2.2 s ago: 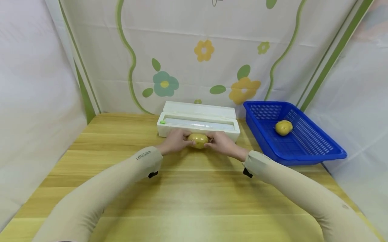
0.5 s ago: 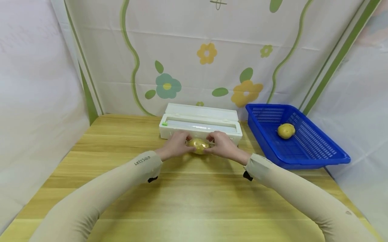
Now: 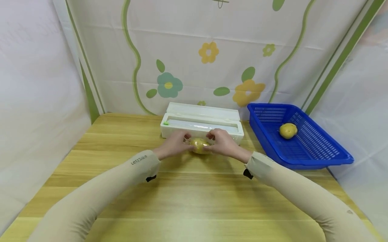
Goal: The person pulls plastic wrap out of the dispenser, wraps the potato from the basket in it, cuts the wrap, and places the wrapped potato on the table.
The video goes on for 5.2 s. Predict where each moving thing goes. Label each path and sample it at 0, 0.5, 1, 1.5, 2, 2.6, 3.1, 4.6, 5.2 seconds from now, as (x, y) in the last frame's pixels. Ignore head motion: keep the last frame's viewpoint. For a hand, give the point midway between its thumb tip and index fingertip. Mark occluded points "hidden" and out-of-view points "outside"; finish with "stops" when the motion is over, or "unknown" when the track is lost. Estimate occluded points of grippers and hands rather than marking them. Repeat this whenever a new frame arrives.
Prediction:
green slide cutter: (166, 124) (166, 124) (166, 124) (166, 124) (166, 124) (166, 124) (167, 124) hidden (242, 133)
left hand: (193, 143) (169, 128) (169, 124) (170, 127) stops
right hand: (204, 144) (199, 134) (182, 125) (171, 120) (166, 123) (165, 126) (168, 126) (226, 133) (246, 134)

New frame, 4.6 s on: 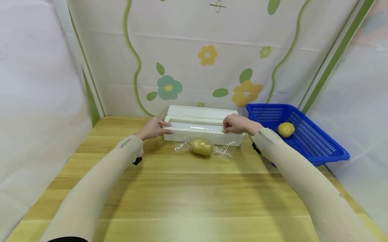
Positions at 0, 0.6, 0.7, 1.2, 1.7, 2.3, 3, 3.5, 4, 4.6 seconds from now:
left hand: (172, 130) (171, 130) (172, 130) (171, 129) (171, 135) (171, 134) (170, 132) (168, 131) (175, 135) (175, 137)
right hand: (225, 133) (245, 133) (245, 133) (246, 134) (239, 142) (234, 137) (234, 138) (236, 139) (236, 139) (231, 140)

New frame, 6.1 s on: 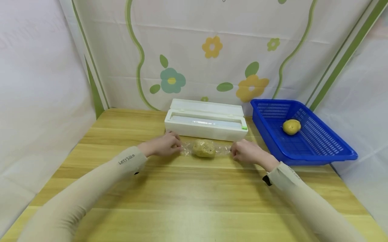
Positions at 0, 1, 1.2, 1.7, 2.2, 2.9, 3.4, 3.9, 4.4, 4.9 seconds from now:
left hand: (180, 152) (189, 151) (189, 151) (188, 151) (187, 151) (188, 152) (197, 143) (198, 144) stops
right hand: (235, 159) (223, 152) (222, 154) (222, 154) (221, 154) (223, 155) (218, 139) (208, 139) (210, 142) (210, 146)

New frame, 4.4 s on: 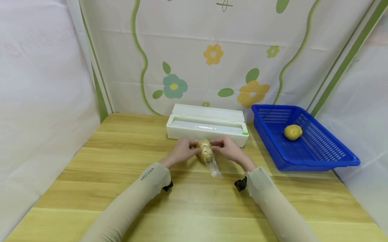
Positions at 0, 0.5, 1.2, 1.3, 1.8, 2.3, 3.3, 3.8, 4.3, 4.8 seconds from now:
yellow potato: (205, 151) (205, 151) (207, 151) (208, 150) (210, 150) (210, 150) (208, 151) (208, 158) (210, 162) (209, 162)
clear plastic wrap sheet: (207, 155) (207, 157) (209, 156) (211, 156) (214, 156) (213, 156) (209, 155) (210, 160) stops
left hand: (202, 149) (202, 146) (201, 147) (199, 149) (207, 167) (210, 172) (210, 162) (208, 158) stops
right hand: (210, 146) (211, 149) (215, 150) (217, 152) (226, 169) (221, 178) (214, 163) (213, 158) (212, 159) (213, 164)

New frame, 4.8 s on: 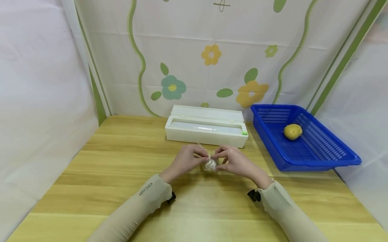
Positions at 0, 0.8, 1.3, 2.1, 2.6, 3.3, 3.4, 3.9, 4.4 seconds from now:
yellow potato: (209, 163) (208, 162) (208, 161) (210, 160) (211, 162) (212, 162) (212, 162) (213, 160) (212, 156)
left hand: (209, 160) (209, 165) (208, 164) (208, 163) (205, 157) (208, 161) (208, 161) (207, 161) (205, 172)
right hand: (213, 166) (211, 165) (209, 163) (213, 163) (216, 157) (217, 159) (217, 159) (219, 154) (224, 169)

